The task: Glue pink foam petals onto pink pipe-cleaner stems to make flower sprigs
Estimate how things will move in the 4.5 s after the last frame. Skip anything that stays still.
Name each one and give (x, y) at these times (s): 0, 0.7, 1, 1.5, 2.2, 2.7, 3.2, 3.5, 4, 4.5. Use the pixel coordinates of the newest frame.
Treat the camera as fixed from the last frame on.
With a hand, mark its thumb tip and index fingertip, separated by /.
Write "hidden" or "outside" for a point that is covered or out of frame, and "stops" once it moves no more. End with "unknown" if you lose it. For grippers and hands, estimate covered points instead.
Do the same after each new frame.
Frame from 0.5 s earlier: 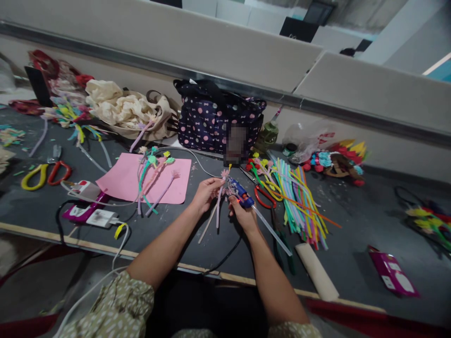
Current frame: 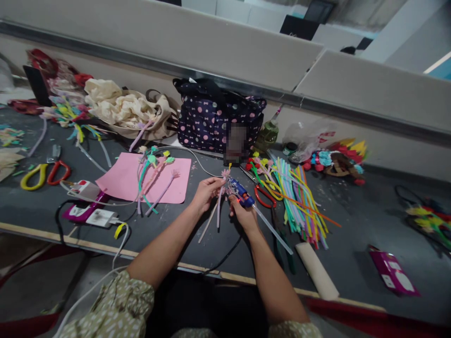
blue hot glue gun: (241, 193) (241, 194) (241, 194) (242, 195) (240, 194) (254, 187) (235, 187) stops
pink pipe-cleaner flower stem: (220, 196) (220, 196) (220, 196) (220, 196) (219, 194) (211, 190) stops
left hand: (226, 182)/(224, 183) (226, 181)/(223, 182) (226, 181)/(223, 182) (226, 182)/(224, 182) (224, 181)/(223, 182) (215, 175)/(213, 177) (213, 174)/(210, 176) (213, 175)/(210, 176) (214, 174)/(211, 176) (217, 175)/(213, 176)
right hand: (230, 195)/(230, 196) (229, 195)/(230, 196) (229, 195)/(230, 196) (229, 195)/(230, 195) (228, 195)/(229, 195) (242, 189)/(244, 193) (231, 194)/(236, 192) (230, 193)/(236, 190) (234, 196)/(236, 190) (236, 196)/(238, 190)

